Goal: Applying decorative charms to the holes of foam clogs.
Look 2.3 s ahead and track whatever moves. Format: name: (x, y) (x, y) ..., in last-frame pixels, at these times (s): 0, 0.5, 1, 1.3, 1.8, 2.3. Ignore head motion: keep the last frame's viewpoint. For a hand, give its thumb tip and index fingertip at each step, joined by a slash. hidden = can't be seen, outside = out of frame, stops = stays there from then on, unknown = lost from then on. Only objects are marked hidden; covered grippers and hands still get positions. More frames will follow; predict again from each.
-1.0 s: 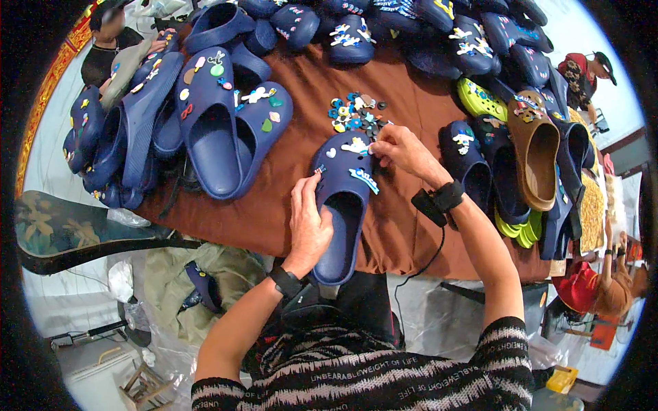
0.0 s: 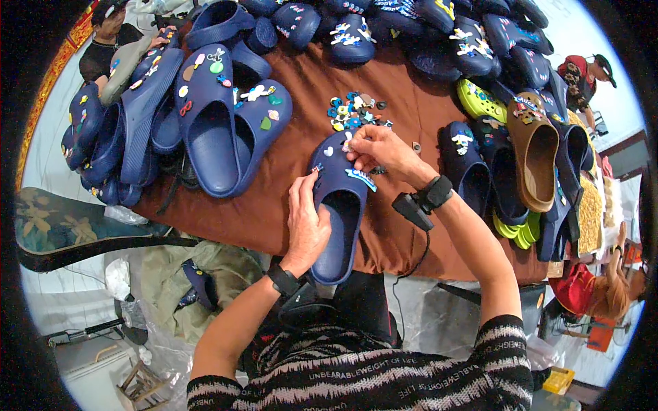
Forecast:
right hand: (350, 143)/(351, 150) (363, 139)/(365, 148) (385, 130)/(382, 136) (358, 141)/(372, 147) (339, 152)/(356, 153) (355, 136)/(367, 144)

